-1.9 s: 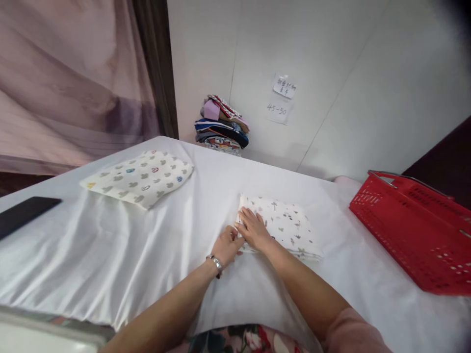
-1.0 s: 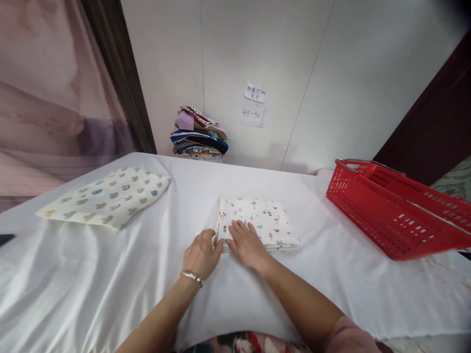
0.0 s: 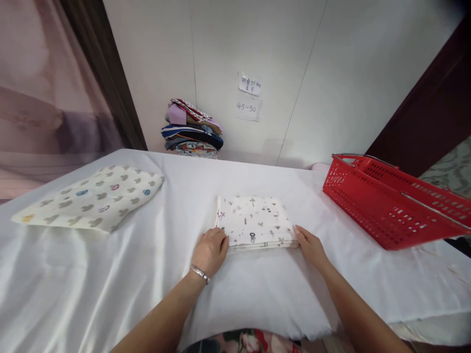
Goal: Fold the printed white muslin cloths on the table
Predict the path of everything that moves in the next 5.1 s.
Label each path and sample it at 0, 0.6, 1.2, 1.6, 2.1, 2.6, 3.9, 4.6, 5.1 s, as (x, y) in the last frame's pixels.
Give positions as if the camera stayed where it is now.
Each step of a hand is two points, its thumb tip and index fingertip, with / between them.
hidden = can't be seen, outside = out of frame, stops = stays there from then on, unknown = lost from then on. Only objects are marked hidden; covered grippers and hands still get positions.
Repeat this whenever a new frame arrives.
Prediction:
left hand: (227, 238)/(226, 244) (227, 237)/(226, 244) (227, 239)/(226, 246) (242, 225)/(239, 217) (239, 225)/(233, 212) (243, 211)/(235, 202) (238, 212)/(232, 202) (229, 212)/(220, 202) (223, 213)/(215, 206)
right hand: (297, 232)/(295, 227) (289, 229)/(291, 219) (259, 227)/(259, 215) (259, 228)/(260, 216) (259, 211)/(261, 201) unknown

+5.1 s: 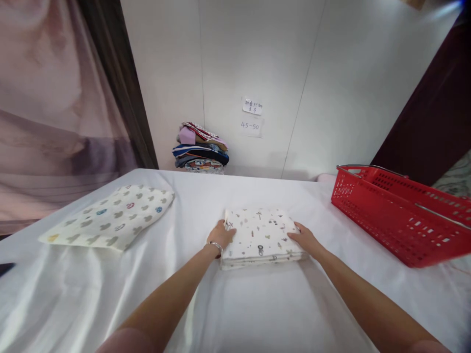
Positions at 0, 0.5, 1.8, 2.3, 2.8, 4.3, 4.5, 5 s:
folded white muslin cloth with small prints: (261, 234) (248, 222) (248, 221) (251, 224) (249, 224) (249, 225) (250, 226) (254, 223)
left hand: (233, 228)/(224, 221) (222, 222)/(211, 216) (220, 247)/(223, 235) (222, 252)/(227, 241) (232, 250)/(234, 236) (232, 248)/(235, 240) (234, 246)/(239, 241) (238, 249)/(239, 240)
right hand: (289, 231)/(292, 221) (282, 222)/(287, 218) (284, 230)/(287, 237) (286, 232)/(292, 238) (278, 238)/(275, 226) (273, 240)/(267, 241) (262, 239)/(258, 242) (265, 241)/(259, 238)

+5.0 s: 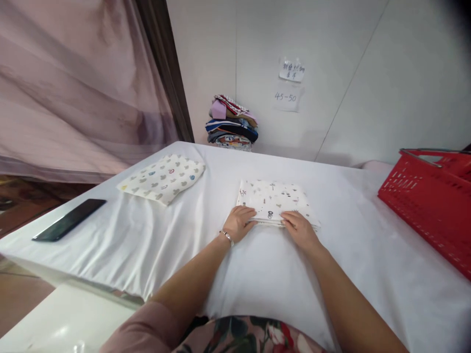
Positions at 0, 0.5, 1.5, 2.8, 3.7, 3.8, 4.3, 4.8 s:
left hand: (256, 222)/(258, 214) (256, 219)/(258, 216) (254, 218)/(257, 216) (255, 217)/(257, 218) (255, 217)/(257, 217) (255, 217)/(257, 217) (255, 220)/(257, 220) (234, 207)/(237, 209)
right hand: (284, 221)/(279, 217) (286, 220)/(280, 217) (286, 220)/(281, 220) (312, 219)/(307, 221) (308, 221)/(301, 220) (308, 221)/(300, 218) (296, 224)/(291, 221) (275, 219)/(270, 219)

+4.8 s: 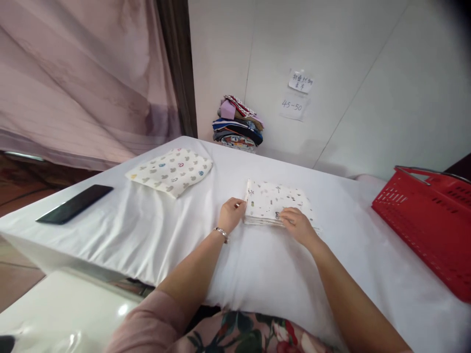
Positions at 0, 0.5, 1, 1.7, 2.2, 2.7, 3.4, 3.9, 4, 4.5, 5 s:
left hand: (244, 204)/(246, 206) (244, 211)/(245, 215) (242, 213)/(245, 215) (246, 186)/(246, 179) (247, 183)/(251, 180) (247, 181)/(249, 180) (261, 196)/(261, 188) stops
right hand: (283, 219)/(278, 218) (255, 217)/(251, 217) (252, 222)/(248, 213) (255, 228)/(246, 213) (252, 229)/(245, 214) (250, 228)/(244, 213) (252, 227)/(247, 212) (288, 193)/(291, 187) (287, 194)/(290, 188) (300, 201)/(307, 195) (304, 201)/(311, 195)

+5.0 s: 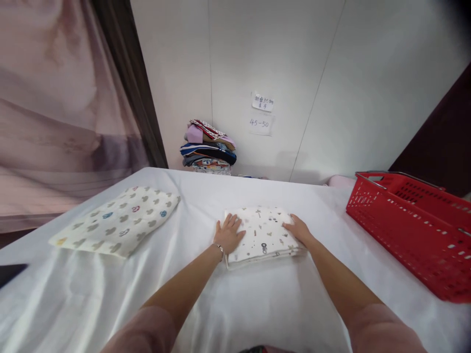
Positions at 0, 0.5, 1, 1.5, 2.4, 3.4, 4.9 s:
left hand: (244, 230)/(242, 220) (235, 242)/(236, 234) (226, 265)/(228, 260) (234, 265)/(230, 264) (226, 264)/(229, 265) unknown
right hand: (285, 223)/(291, 214) (292, 230)/(294, 221) (242, 260)/(236, 253) (240, 259)/(234, 257) (240, 264)/(233, 258) (241, 266)/(232, 258) (238, 270)/(229, 258)

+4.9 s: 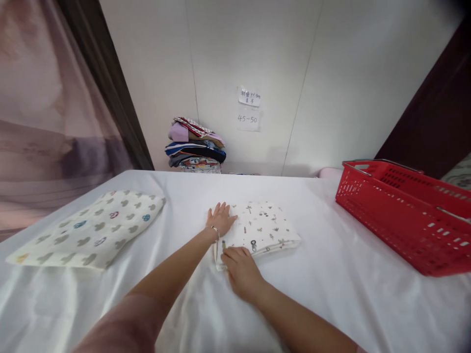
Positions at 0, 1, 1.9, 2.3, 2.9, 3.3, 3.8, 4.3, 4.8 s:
left hand: (236, 217)/(231, 207) (239, 234)/(236, 223) (241, 236)/(237, 224) (240, 220)/(232, 209) unknown
right hand: (230, 271)/(219, 259) (279, 235)/(279, 227) unknown

